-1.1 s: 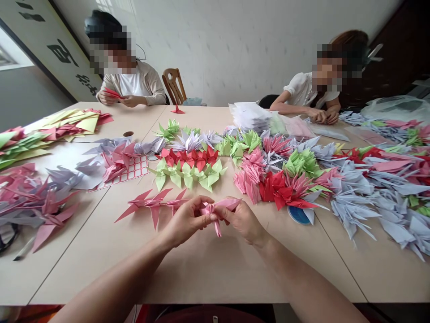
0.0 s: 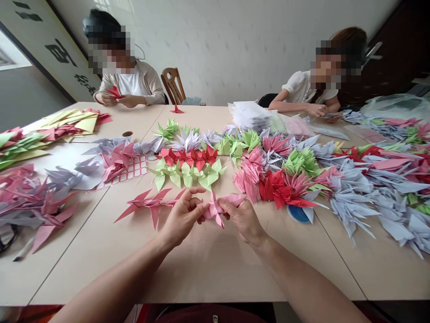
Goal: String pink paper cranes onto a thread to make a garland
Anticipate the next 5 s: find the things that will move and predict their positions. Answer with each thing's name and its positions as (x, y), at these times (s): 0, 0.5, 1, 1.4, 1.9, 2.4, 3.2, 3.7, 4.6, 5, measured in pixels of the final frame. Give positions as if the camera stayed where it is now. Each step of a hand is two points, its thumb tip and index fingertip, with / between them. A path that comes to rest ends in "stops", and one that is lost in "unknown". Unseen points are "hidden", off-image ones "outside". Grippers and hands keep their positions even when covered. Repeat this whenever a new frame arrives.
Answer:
garland of pink paper cranes: (212, 209) (213, 209) (212, 210) (212, 207) (211, 207) (210, 211) (208, 213) (201, 204) stops
left hand: (209, 201)/(206, 193) (214, 208)/(210, 197) (210, 205)/(207, 196) (212, 207)/(207, 196) (211, 207)/(208, 195) (201, 198)/(203, 190) (205, 202)/(206, 207) (195, 197)/(199, 186) (198, 196)/(198, 184) (202, 197)/(198, 184)
right hand: (219, 198)/(220, 215) (216, 200)/(215, 214) (215, 201)/(211, 222) (215, 201)/(215, 218) (214, 204)/(217, 222) (222, 202)/(227, 217) (228, 218)/(228, 216) (234, 213)/(233, 212) (208, 209)/(212, 219) (212, 202)/(210, 214)

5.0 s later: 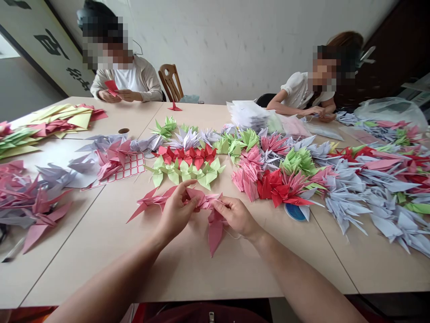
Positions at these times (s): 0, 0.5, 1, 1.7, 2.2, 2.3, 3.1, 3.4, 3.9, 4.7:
garland of pink paper cranes: (203, 203) (202, 199) (203, 200) (207, 207) (208, 207) (209, 209) (209, 212) (209, 209) (207, 204) (213, 207)
left hand: (201, 195)/(197, 182) (197, 190)/(197, 189) (200, 191)/(192, 190) (208, 201)/(202, 199) (209, 203)/(204, 199) (211, 204)/(206, 200) (210, 203)/(207, 202) (209, 202)/(207, 199) (200, 196)/(200, 187) (191, 194)/(197, 187)
right hand: (211, 201)/(209, 213) (219, 195)/(217, 207) (215, 200)/(214, 216) (215, 200)/(215, 192) (215, 207)/(208, 199) (213, 209)/(208, 203) (210, 205)/(206, 202) (210, 203)/(207, 200) (214, 204)/(210, 195) (222, 206)/(216, 199)

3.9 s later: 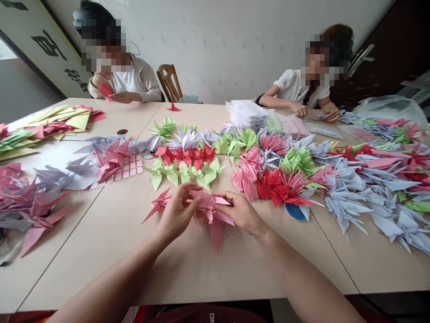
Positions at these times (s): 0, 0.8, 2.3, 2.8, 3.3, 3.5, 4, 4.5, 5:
garland of pink paper cranes: (206, 205) (212, 208) (213, 226) (215, 225) (213, 226) (214, 228) (216, 228) (214, 229) (213, 224)
left hand: (199, 197)/(199, 188) (190, 195)/(196, 188) (200, 210)/(204, 199) (210, 206)/(208, 197) unknown
right hand: (213, 205)/(210, 196) (221, 207)/(215, 200) (216, 199)/(213, 203) (220, 196)/(219, 204) (217, 200)/(217, 208) (213, 203)/(210, 206) (211, 202)/(209, 211) (212, 203)/(208, 210) (215, 203)/(211, 204)

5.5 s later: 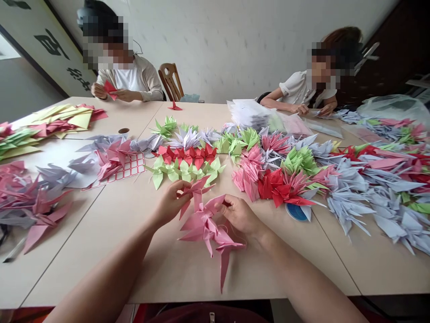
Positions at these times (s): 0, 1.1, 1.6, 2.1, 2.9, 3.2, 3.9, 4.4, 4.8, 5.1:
garland of pink paper cranes: (208, 226) (212, 234) (213, 234) (213, 236) (212, 239) (212, 238) (212, 237) (212, 236) (213, 234) (210, 222)
left hand: (193, 192)/(194, 192) (199, 197)/(204, 193) (204, 203)/(203, 201) (211, 205)/(204, 199) (206, 208)/(201, 215) (205, 198)/(203, 200) (203, 203)/(204, 193) (196, 195)/(198, 186) (204, 189)/(202, 176) (200, 180)/(198, 171)
right hand: (215, 203)/(211, 204) (218, 197)/(215, 199) (215, 198)/(212, 200) (218, 195)/(218, 201) (213, 203)/(213, 207) (215, 202)/(213, 203) (217, 203)/(212, 204) (229, 191)/(223, 183) (207, 184)/(204, 186) (203, 173)/(203, 177)

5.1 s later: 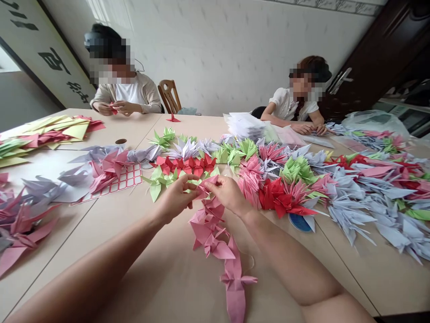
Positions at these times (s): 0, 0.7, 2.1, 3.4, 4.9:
garland of pink paper cranes: (214, 237) (211, 234) (209, 232) (208, 231) (204, 223)
left hand: (202, 191)/(200, 181) (202, 193)/(201, 196) (192, 180)/(191, 176) (187, 176)/(185, 174) (189, 178)/(187, 174)
right hand: (205, 184)/(204, 188) (207, 181)/(205, 187) (222, 184)/(207, 185) (221, 242)/(209, 241) (218, 201)/(203, 190)

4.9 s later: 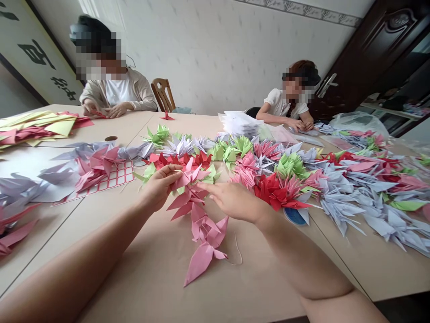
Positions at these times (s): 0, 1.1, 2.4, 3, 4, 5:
left hand: (184, 173)/(182, 169) (184, 173)/(182, 171) (195, 182)/(195, 176) (196, 185)/(194, 189) (196, 188)/(200, 179) (196, 188)/(198, 181)
right hand: (214, 195)/(198, 186) (216, 220)/(210, 225) (209, 188)/(214, 194) (206, 190)/(214, 193) (203, 186)/(203, 187) (205, 180)/(206, 185)

